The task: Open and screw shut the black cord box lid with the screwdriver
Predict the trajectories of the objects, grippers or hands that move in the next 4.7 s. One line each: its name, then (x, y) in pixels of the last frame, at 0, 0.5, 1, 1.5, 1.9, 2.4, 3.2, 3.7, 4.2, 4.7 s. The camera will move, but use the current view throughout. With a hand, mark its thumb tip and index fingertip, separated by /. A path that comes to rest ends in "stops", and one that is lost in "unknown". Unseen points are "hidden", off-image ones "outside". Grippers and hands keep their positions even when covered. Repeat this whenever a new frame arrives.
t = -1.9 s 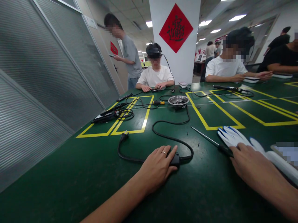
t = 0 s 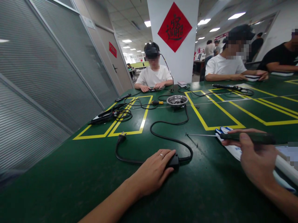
green-handled screwdriver: (223, 136) (232, 136) (234, 147) (228, 148) (230, 147) (224, 145) (223, 141) (224, 143) (226, 148) (250, 144)
small black screw: (186, 134) (186, 134) (178, 152) (177, 154) hidden hidden hidden hidden hidden hidden
left hand: (173, 170)/(178, 152) (171, 170)/(176, 156) (171, 169)/(178, 158) (171, 169)/(178, 157) (172, 168)/(178, 157) (171, 168)/(178, 157) (171, 168)/(178, 157) (171, 168)/(178, 157) (171, 168)/(178, 157) (166, 171)/(171, 154)
right hand: (240, 134)/(236, 132) (260, 133)/(253, 135) (266, 143)/(263, 139) (256, 143)/(252, 142) (260, 141)/(267, 129) (252, 139)/(268, 120) (249, 136)/(267, 116) (252, 142)/(266, 121) (240, 145)/(253, 126) (278, 129)/(279, 133)

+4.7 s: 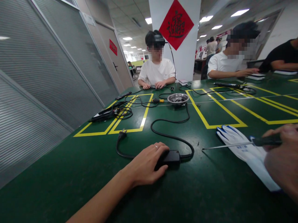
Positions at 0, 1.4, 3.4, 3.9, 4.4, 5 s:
green-handled screwdriver: (254, 142) (222, 147) hidden (224, 147) stops
black cord box lid: (170, 155) (177, 152) stops
black cord box base: (171, 163) (178, 160) stops
black power cord with circuit board: (182, 157) (190, 154) stops
left hand: (167, 168)/(172, 152) (171, 164)/(172, 148) (168, 158)/(171, 157) (167, 158)/(170, 157) (166, 158)/(171, 156) (168, 160)/(172, 157)
right hand: (285, 127)/(286, 131) (241, 142)/(239, 140) unknown

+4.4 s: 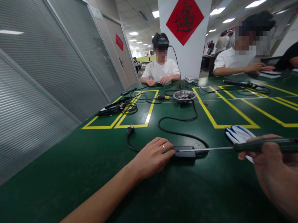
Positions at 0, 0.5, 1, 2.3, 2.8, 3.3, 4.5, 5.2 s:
green-handled screwdriver: (236, 147) (237, 147) (234, 149) (232, 154) (233, 154) (231, 150) hidden (232, 148)
left hand: (172, 155)/(177, 154) (174, 157)/(178, 155) (174, 159)/(179, 153) stops

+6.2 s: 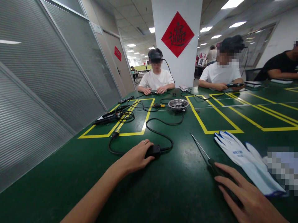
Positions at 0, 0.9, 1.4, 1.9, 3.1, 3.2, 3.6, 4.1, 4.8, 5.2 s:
black cord box lid: (153, 149) (156, 147) (162, 149) (177, 155) (192, 145) (193, 145) (198, 148) stops
black cord box base: (155, 155) (158, 153) (165, 155) (161, 160) (157, 153) (158, 152) (154, 155) (176, 173) (186, 181) (172, 175)
black power cord with circuit board: (162, 151) (166, 149) (171, 150) (159, 152) (155, 144) (155, 143) (153, 140) (155, 140) (181, 167) (182, 170)
left hand: (155, 157)/(156, 146) (159, 154)/(157, 144) (165, 156)/(164, 146) (166, 155)/(165, 144) (157, 145)/(157, 140) (156, 145)/(156, 140) (153, 142)/(152, 136) (156, 144)/(155, 137) (188, 188)/(181, 161) (180, 184)/(181, 161)
right hand: (226, 194)/(216, 180) (227, 221)/(216, 195) (199, 196)/(191, 170) (188, 153)/(182, 148) (190, 152)/(191, 140) (193, 151)/(192, 137) (156, 162)/(155, 146) (180, 181)/(172, 171) (197, 169)/(186, 162) (201, 172)/(188, 165)

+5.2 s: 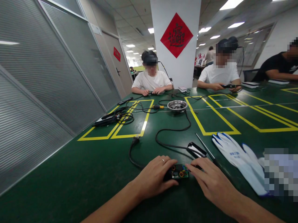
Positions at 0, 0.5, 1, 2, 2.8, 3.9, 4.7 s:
black cord box lid: (197, 151) (197, 151) (197, 151) (197, 151) (197, 151) (196, 149) (198, 142)
black cord box base: (169, 177) (176, 173) (176, 173) (176, 173) (178, 175) (176, 172) (174, 175)
black power cord with circuit board: (179, 172) (179, 161) (171, 154) (165, 151) (178, 168) (176, 165) (173, 169)
left hand: (178, 186)/(179, 163) (176, 184)/(178, 154) (168, 161)/(170, 151) (164, 157)/(165, 149) (172, 178)/(179, 164) (170, 177)/(183, 167) (171, 177)/(180, 165)
right hand: (198, 174)/(185, 166) (197, 163)/(187, 156) (190, 169)/(181, 159) (194, 168)/(189, 153) (191, 170)/(184, 167) (201, 156)/(198, 147) (204, 149)/(204, 139)

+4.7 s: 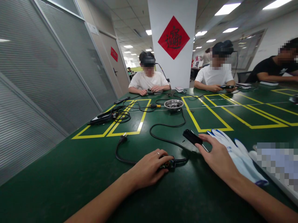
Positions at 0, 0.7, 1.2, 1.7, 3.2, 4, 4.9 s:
green-handled screwdriver: (207, 154) (207, 154) (207, 154) (207, 154) (210, 135) (213, 140) (212, 142)
black cord box lid: (192, 138) (156, 149) (165, 160) (168, 160) stops
black power cord with circuit board: (169, 164) (165, 163) (177, 163) (177, 161) stops
small black screw: (183, 141) (183, 141) (183, 141) (183, 141) (180, 140) (173, 154) (172, 154)
left hand: (166, 171)/(176, 160) (163, 157)/(165, 138) (168, 173)/(172, 155) (174, 174)/(175, 151) (170, 170)/(174, 159) stops
right hand: (198, 144)/(199, 135) (190, 164)/(186, 155) (192, 161)/(187, 155) (204, 158)/(204, 148) (231, 128)/(223, 131) (240, 129)/(231, 134) (239, 131)/(228, 135)

